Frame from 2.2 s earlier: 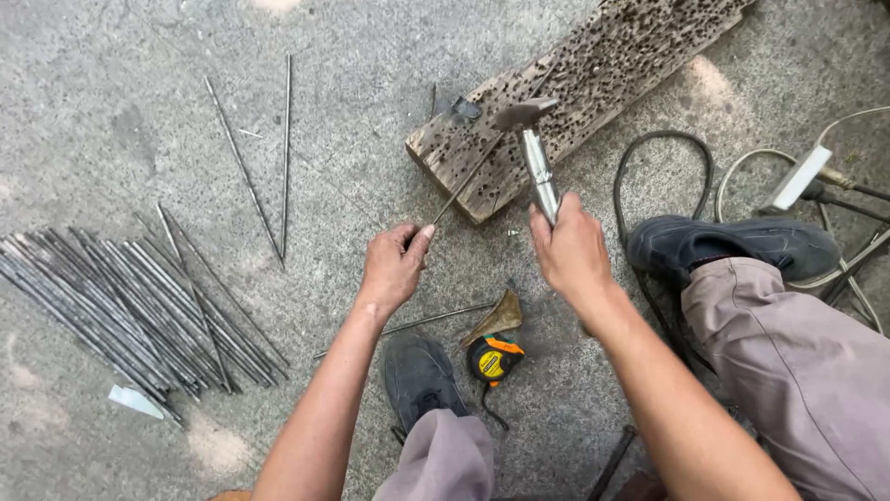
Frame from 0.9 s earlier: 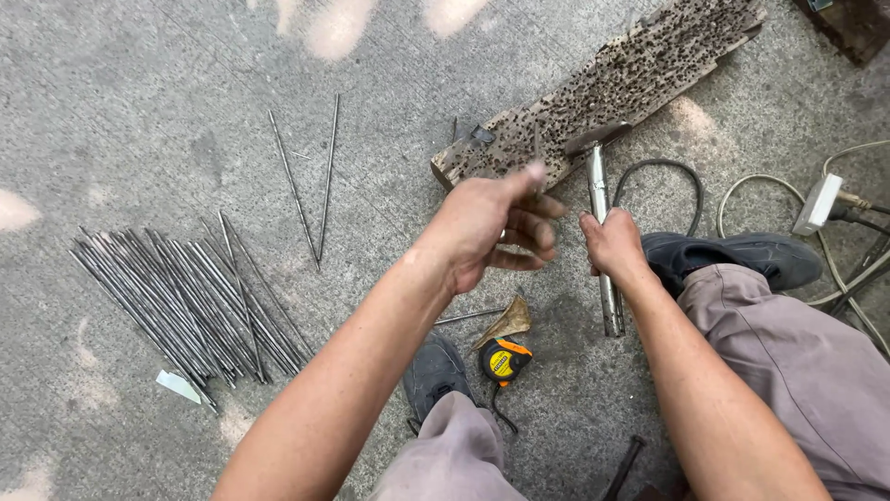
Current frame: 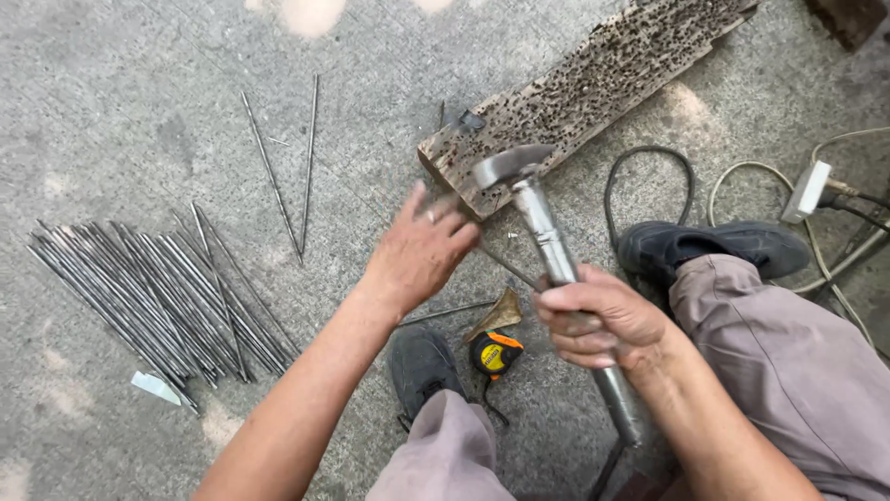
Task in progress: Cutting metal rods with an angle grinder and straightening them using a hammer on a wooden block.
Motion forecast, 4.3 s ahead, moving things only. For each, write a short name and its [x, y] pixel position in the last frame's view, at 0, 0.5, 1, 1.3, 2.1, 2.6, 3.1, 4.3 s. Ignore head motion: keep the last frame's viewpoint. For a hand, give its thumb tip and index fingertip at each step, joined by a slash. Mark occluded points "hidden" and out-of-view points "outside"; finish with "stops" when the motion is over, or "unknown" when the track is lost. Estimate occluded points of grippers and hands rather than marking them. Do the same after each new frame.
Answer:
metal-handled hammer: [556, 264] [579, 243] [540, 182] [528, 203] [563, 209] [557, 218] [557, 215] [565, 228]
thin metal rod: [503, 264] [486, 167] [479, 167] [482, 175] [474, 215] [493, 209] [444, 158] [358, 222]
thin metal rod: [431, 316] [431, 316] [431, 316] [431, 316] [431, 316] [431, 316] [431, 316] [438, 227]
left hand: [466, 246]/[469, 231] [462, 227]/[477, 241] [459, 228]/[470, 232] [466, 228]/[471, 231] [463, 207]/[486, 217] [480, 182]/[509, 197] [449, 213]/[459, 224] [430, 295]/[435, 298]
right hand: [552, 289]/[569, 308] [558, 241]/[565, 265] [518, 197]/[537, 212] [520, 222]/[540, 236] [546, 204]/[552, 230] [542, 211]/[547, 235] [541, 216]/[545, 239] [544, 216]/[555, 239]

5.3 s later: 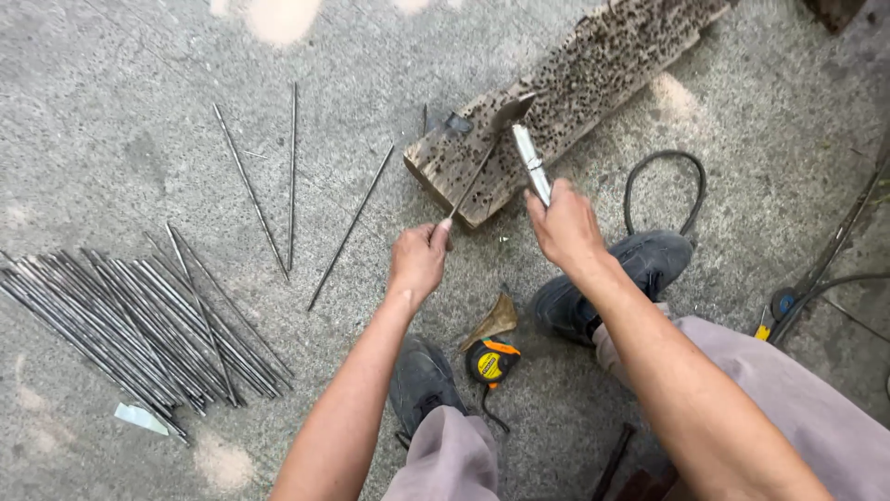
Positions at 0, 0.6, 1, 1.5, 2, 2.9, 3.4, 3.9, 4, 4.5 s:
metal-handled hammer: [538, 181] [527, 205] [522, 225] [570, 240] [566, 243] [569, 217] [566, 198] [532, 234] [528, 233] [563, 187]
thin metal rod: [477, 174] [472, 183] [493, 147] [533, 192] [502, 192] [516, 137] [517, 146] [518, 142] [518, 145] [512, 147]
left hand: [446, 221]/[450, 249] [450, 220]/[454, 247] [461, 208]/[463, 235] [486, 120]/[556, 181] [505, 161]/[543, 196] [469, 211]/[466, 218] [474, 212]/[472, 221] [473, 214]/[473, 226] stops
right hand: [527, 186]/[543, 198] [522, 220]/[537, 228] [516, 245]/[536, 254] [551, 239]/[550, 264] [551, 250]/[553, 267] [553, 235]/[564, 251] [546, 225]/[555, 234] [520, 255]/[539, 265] [523, 250]/[542, 258] [543, 219]/[562, 226]

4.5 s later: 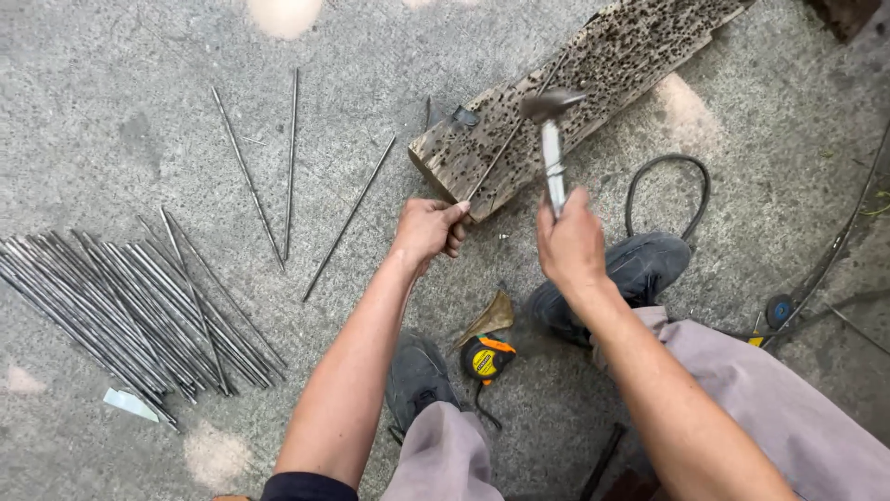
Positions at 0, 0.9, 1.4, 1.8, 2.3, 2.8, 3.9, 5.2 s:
metal-handled hammer: [555, 178] [574, 224] [566, 201] [582, 256] [570, 236] [552, 228] [552, 210] [547, 211]
thin metal rod: [512, 134] [570, 132] [531, 187] [557, 252] [493, 209] [494, 152] [496, 140] [454, 191]
left hand: [464, 206]/[464, 220] [553, 82]/[584, 168] [526, 251]/[532, 273] [493, 236]/[496, 193] [445, 235]/[449, 234] [462, 211]/[466, 221] [468, 192]/[471, 206] [435, 241]/[410, 236]
right hand: [535, 209]/[553, 217] [557, 228]/[559, 251] [539, 203]/[536, 221] [572, 264]/[571, 275] [562, 208]/[551, 235] [539, 241]/[542, 250] [536, 232]/[547, 244] [531, 237]/[536, 253]

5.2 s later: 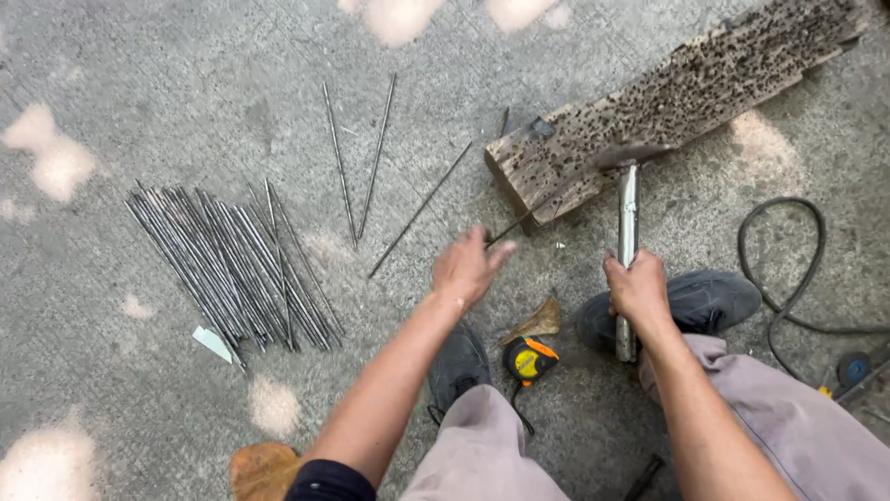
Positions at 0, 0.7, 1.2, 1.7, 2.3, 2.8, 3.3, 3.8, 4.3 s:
metal-handled hammer: [627, 239] [623, 242] [629, 240] [630, 243] [636, 249] [643, 263] [681, 228] [658, 217] [648, 220]
thin metal rod: [420, 209] [423, 168] [410, 170] stops
thin metal rod: [535, 210] [442, 180] [420, 182] stops
thin metal rod: [306, 260] [306, 260] [306, 260] [302, 256] [320, 201] [535, 221] [616, 180] [602, 175] [613, 168]
left hand: [513, 251]/[490, 245] [411, 224]/[392, 222] [360, 200]/[346, 206] [327, 267]/[332, 277] [289, 220]/[324, 215] [509, 254]/[506, 247] [552, 229]/[541, 226] [545, 225]/[541, 238] [550, 214]/[544, 228]
right hand: [607, 263]/[610, 279] [599, 266]/[602, 276] [604, 265]/[609, 275] [609, 265]/[612, 277] [613, 270]/[620, 277] [623, 278]/[629, 288] [649, 252]/[661, 270] [634, 247]/[646, 263] [631, 247]/[650, 266]

